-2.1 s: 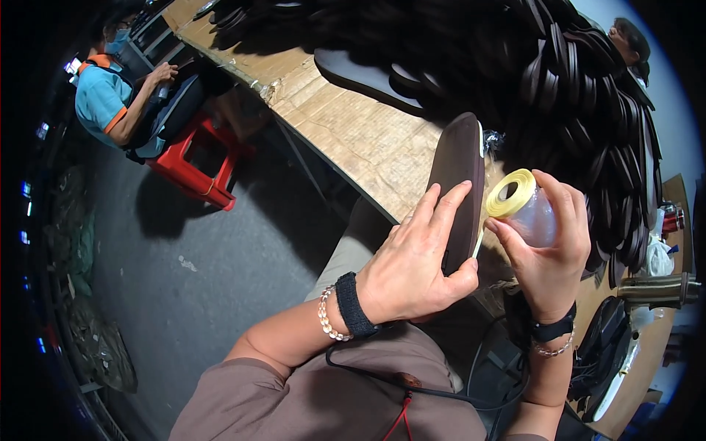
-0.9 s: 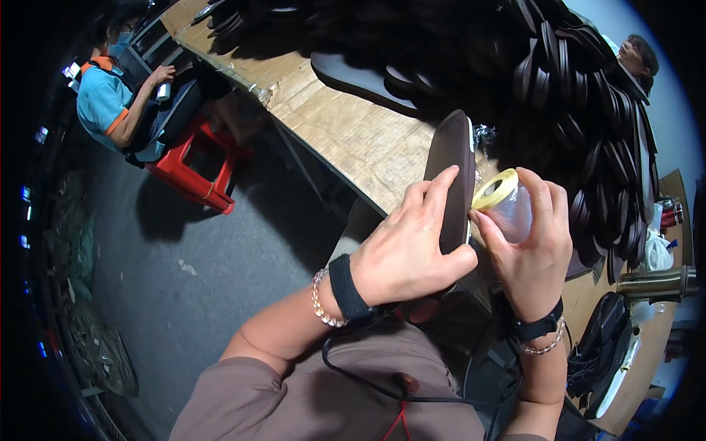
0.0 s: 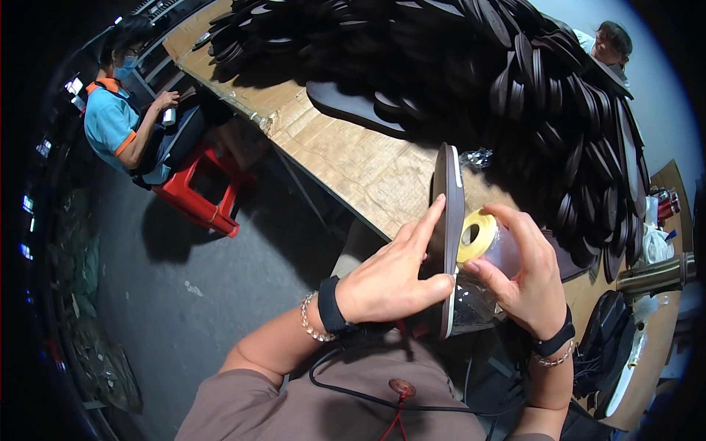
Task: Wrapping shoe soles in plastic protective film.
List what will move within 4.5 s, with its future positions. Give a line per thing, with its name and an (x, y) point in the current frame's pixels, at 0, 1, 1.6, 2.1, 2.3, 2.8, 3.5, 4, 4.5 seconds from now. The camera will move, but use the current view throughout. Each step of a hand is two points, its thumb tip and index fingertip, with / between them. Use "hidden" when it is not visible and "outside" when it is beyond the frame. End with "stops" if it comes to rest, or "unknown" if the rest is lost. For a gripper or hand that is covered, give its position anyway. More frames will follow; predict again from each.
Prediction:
dark brown shoe sole: (448, 237) (453, 239) (451, 242) (457, 239) (457, 239) (459, 238) (464, 248) (465, 249) hidden
roll of clear film with yellow tape edge: (490, 244) (500, 222) (497, 224) (496, 222) (493, 221) (505, 208) (513, 214) (511, 219) (510, 220)
left hand: (447, 282)/(434, 199) (460, 287)/(460, 198) (457, 285)/(458, 198) (461, 251)/(455, 187) (463, 255)/(457, 184) (468, 261)/(454, 188) (471, 271)/(467, 193) (473, 273)/(468, 195) unknown
right hand: (467, 263)/(492, 206) (477, 241)/(512, 184) (474, 241)/(508, 186) (477, 237)/(504, 180) (476, 235)/(498, 178) (480, 226)/(510, 174) (488, 231)/(519, 182) (492, 235)/(519, 185) (492, 236)/(518, 186)

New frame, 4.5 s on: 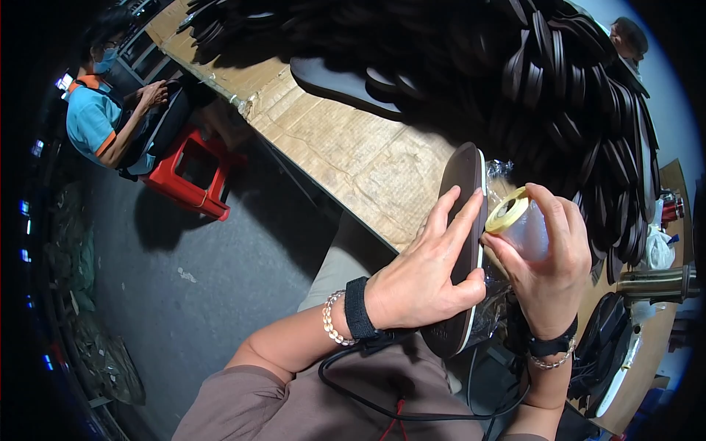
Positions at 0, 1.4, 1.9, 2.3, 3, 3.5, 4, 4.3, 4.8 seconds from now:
dark brown shoe sole: hidden (458, 265) (453, 267) (455, 262) (474, 269) stops
roll of clear film with yellow tape edge: (520, 224) (517, 235) (512, 231) (517, 231) (529, 270) (534, 265) stops
right hand: (498, 239)/(532, 187) (494, 249)/(537, 195) (485, 247)/(530, 191) (496, 251)/(529, 189) (492, 294)/(537, 228) (502, 276)/(553, 227) (501, 277)/(551, 228) (503, 277)/(551, 229) (502, 280)/(549, 219)

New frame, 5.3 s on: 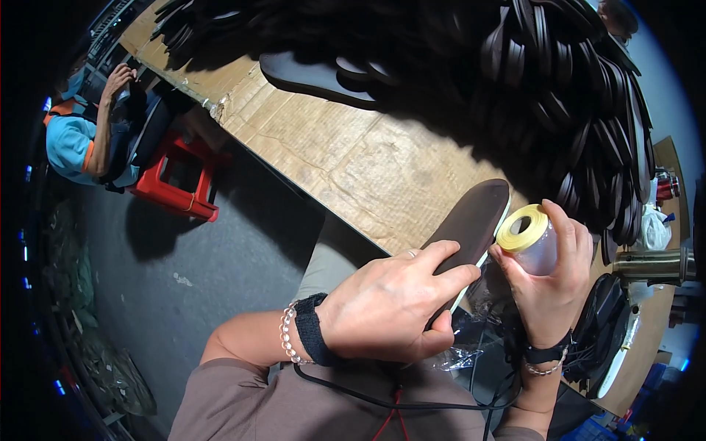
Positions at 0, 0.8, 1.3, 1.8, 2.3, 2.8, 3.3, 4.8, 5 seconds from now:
dark brown shoe sole: (459, 261) (459, 261) (459, 261) (459, 260) (458, 260) (453, 277) (445, 270) (434, 279) (433, 276)
roll of clear film with yellow tape edge: (529, 239) (525, 237) (532, 243) (536, 224) (533, 223) (528, 222) (525, 217) hidden (524, 216)
left hand: (433, 316)/(473, 269) (440, 313)/(474, 262) (441, 313)/(475, 255) (440, 314)/(473, 255) (441, 313)/(473, 254) (451, 291)/(479, 227) (443, 282)/(467, 202) (482, 256)/(457, 182) (487, 231)/(460, 159)
right hand: (508, 251)/(547, 204) (504, 252)/(542, 200) (507, 264)/(545, 207) (513, 234)/(551, 194) (510, 233)/(549, 192) (507, 235)/(547, 194) (504, 228)/(545, 185) unknown

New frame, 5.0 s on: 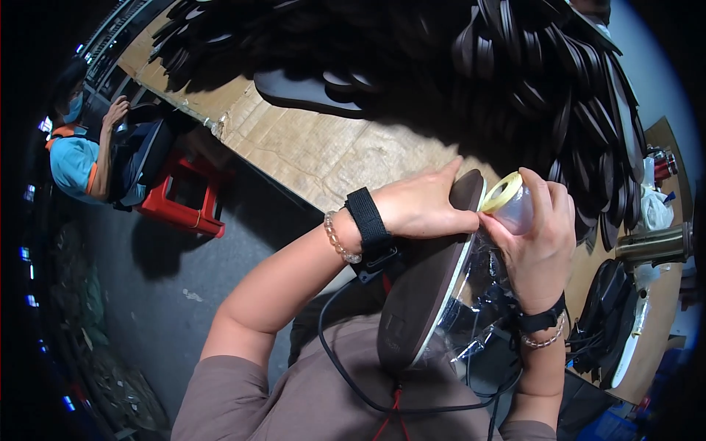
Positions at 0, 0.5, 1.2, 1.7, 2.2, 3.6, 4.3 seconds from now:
dark brown shoe sole: (428, 271) (422, 291) (423, 291) (423, 291) (426, 297) (468, 320) (420, 270)
roll of clear film with yellow tape edge: (511, 204) (515, 218) (512, 206) (508, 204) (514, 211) (614, 224) hidden
left hand: (475, 223)/(447, 157) (460, 245)/(476, 180) unknown
right hand: (490, 218)/(525, 169) (494, 234)/(524, 175) (492, 222)/(524, 171) (488, 219)/(522, 171) (494, 230)/(529, 164) (645, 242)/(631, 212) (590, 247)/(590, 239)

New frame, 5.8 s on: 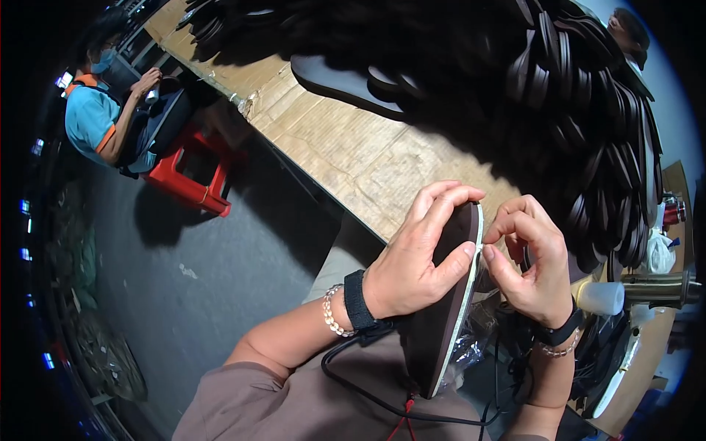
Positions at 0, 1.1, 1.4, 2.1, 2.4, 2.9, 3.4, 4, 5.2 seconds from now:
left hand: (471, 252)/(476, 190) (469, 262)/(480, 195) (474, 268)/(482, 195) (476, 264)/(482, 195) (477, 261)/(480, 196) stops
right hand: (489, 252)/(494, 243) (493, 253)/(500, 245) (494, 255)/(499, 244) (494, 251)/(498, 240) (492, 250)/(498, 239) (493, 249)/(498, 244) (500, 239)/(505, 231) (498, 242)/(498, 233) (488, 247)/(494, 236)

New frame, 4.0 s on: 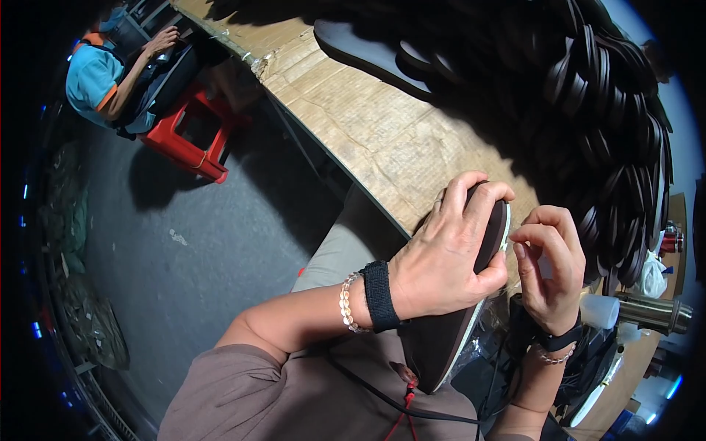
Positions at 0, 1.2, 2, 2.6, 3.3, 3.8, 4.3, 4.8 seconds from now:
dark brown shoe sole: (458, 300) (460, 299) (450, 285) (479, 218) (474, 251) (501, 282) stops
left hand: (491, 255)/(500, 188) (491, 255)/(502, 189) (470, 191)/(461, 163) (426, 185)/(403, 169) (410, 196)/(418, 175) (533, 287)/(531, 269) outside outside
right hand: (517, 242)/(520, 234) (505, 246)/(515, 236) (567, 256)/(587, 232) (561, 296)/(569, 288) (540, 262)/(542, 250) (536, 270)/(546, 254) (544, 269)/(550, 260) (565, 281)/(571, 274)

